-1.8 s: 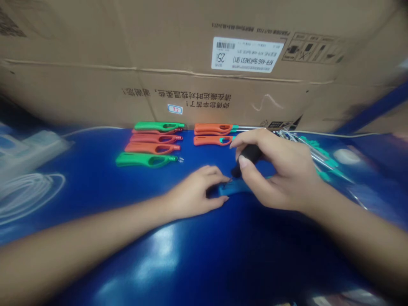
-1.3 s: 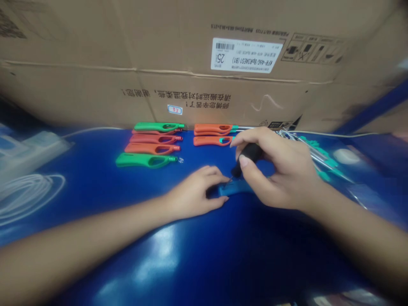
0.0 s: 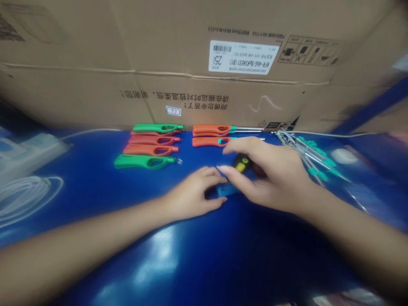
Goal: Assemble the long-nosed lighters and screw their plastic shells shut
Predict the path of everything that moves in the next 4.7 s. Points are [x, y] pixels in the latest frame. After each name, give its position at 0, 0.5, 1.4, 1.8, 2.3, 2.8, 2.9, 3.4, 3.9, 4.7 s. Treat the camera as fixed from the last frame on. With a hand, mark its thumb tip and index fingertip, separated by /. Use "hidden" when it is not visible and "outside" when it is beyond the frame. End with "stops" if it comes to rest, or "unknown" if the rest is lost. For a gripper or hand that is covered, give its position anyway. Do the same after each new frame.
blue long-nosed lighter: [229, 189] [235, 187] [236, 187] [233, 190] [234, 189] [237, 187] stops
black and yellow screwdriver: [241, 163] [240, 156] [238, 161] [237, 168] [240, 170] [237, 157] [233, 163] [251, 166] [242, 160] [245, 167]
right hand: [227, 167]/[221, 147] [231, 162]/[219, 138] [241, 162]/[220, 147] [236, 174]/[219, 158] [237, 172]/[224, 159] [244, 155]/[219, 143] [237, 163]/[214, 150] [238, 164]/[231, 143] [249, 158]/[236, 131] [253, 167]/[229, 145]

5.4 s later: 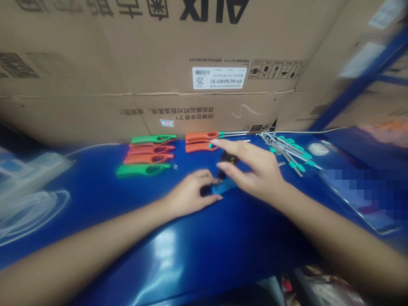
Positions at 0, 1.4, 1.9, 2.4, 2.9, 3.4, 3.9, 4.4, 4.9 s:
blue long-nosed lighter: [226, 185] [227, 185] [228, 183] [210, 148] [208, 141] stops
black and yellow screwdriver: [228, 162] [231, 162] [272, 132] [271, 151] [268, 148] [268, 146] [274, 162] stops
green lighter shell cover half: [153, 139] [153, 139] [153, 139] [153, 139] [153, 139] [153, 139] [162, 138] [169, 136] [227, 189]
green lighter shell body half: [153, 141] [153, 141] [153, 141] [153, 141] [153, 141] [153, 141] [162, 140] [169, 139] [227, 192]
left hand: [222, 198]/[224, 184] [222, 198]/[224, 184] [211, 194]/[215, 181] [196, 153]/[197, 147] [201, 146]/[199, 140] [199, 147]/[199, 140] [166, 142]/[164, 142] [174, 145]/[171, 148] [218, 200]/[220, 186]
right hand: [223, 164]/[210, 145] [222, 166]/[215, 153] [263, 137]/[263, 123] [275, 160]/[264, 154] [269, 165]/[264, 157] [266, 164]/[261, 152] [226, 184]/[219, 184] [233, 176]/[222, 170] [232, 194]/[234, 193]

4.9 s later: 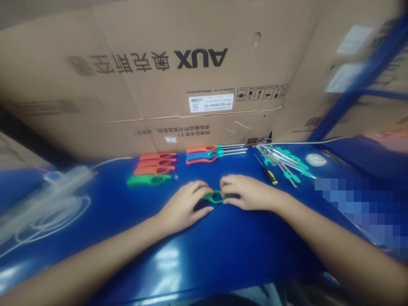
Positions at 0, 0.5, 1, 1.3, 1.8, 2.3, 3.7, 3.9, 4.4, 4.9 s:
green lighter shell cover half: [214, 196] [208, 190] [211, 182] [207, 188] [209, 188] [208, 187] [206, 185] stops
green lighter shell body half: [214, 199] [207, 193] [204, 190] [214, 206] [214, 208] [208, 202] [208, 200] [207, 200] [205, 200] [199, 199]
metal nozzle tube with teal collar and wires: hidden hidden hidden hidden hidden hidden [290, 159] [288, 160] [245, 150] [210, 192]
left hand: [211, 208]/[213, 195] [200, 197]/[203, 184] [200, 197]/[200, 186] [200, 196]/[202, 187] [203, 207]/[208, 195] [194, 204]/[207, 195] [190, 199]/[200, 192] [189, 198]/[199, 192] [187, 195]/[196, 189] [198, 197]/[197, 184]
right hand: [224, 202]/[226, 202] [222, 200]/[223, 191] [231, 175]/[231, 179] [228, 192]/[236, 197] [229, 199]/[223, 192] [223, 197]/[221, 195] [286, 161]/[284, 159] [291, 167]/[290, 166] [250, 158]/[250, 155] [217, 197]/[215, 194]

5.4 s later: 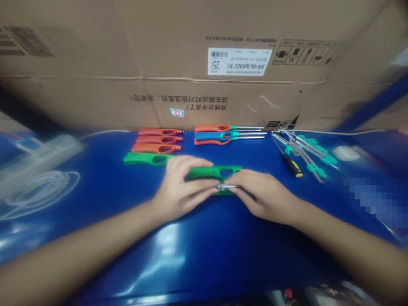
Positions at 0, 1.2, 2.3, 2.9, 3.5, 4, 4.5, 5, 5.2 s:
metal nozzle tube with teal collar and wires: [228, 186] [255, 186] [253, 187] [250, 187] [247, 187] [249, 187] [248, 188] [255, 188] [254, 189]
right hand: [234, 191]/[224, 188] [252, 191]/[252, 190] [257, 190]/[255, 193] [252, 187]/[255, 193] [255, 189]/[258, 197] [259, 187]/[261, 196] [263, 191]/[259, 200] [236, 198]/[229, 189] [231, 199]/[227, 194]

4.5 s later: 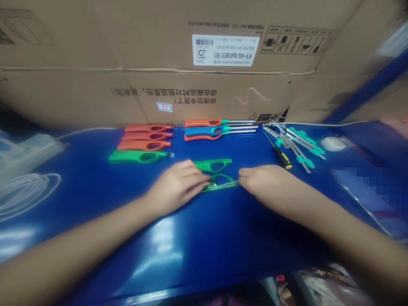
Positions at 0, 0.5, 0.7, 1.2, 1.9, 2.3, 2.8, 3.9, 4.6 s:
right hand: [253, 184]/[250, 193] [226, 193]/[219, 184] [221, 194]/[217, 189] [220, 192]/[222, 189] [237, 182]/[242, 185] [233, 184]/[241, 188] [232, 184]/[241, 189] [233, 184]/[249, 187] [224, 182]/[222, 183]

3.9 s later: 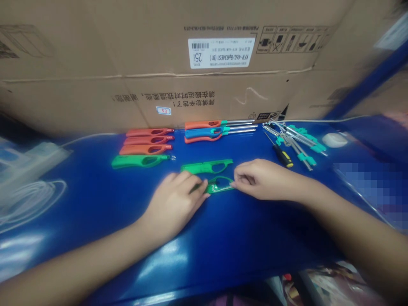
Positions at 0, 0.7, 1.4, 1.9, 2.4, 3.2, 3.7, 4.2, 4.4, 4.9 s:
left hand: [208, 194]/[207, 185] [210, 194]/[216, 184] [211, 194]/[217, 189] [211, 194]/[218, 190] [208, 192]/[223, 188] [207, 191]/[221, 187] [207, 192]/[222, 189] [205, 191]/[221, 187] stops
right hand: [234, 185]/[250, 187] [225, 183]/[224, 184] [232, 192]/[231, 192] [231, 187]/[228, 190] [230, 188]/[229, 190] [230, 185]/[226, 188] [229, 186]/[229, 191] [231, 185]/[226, 187] stops

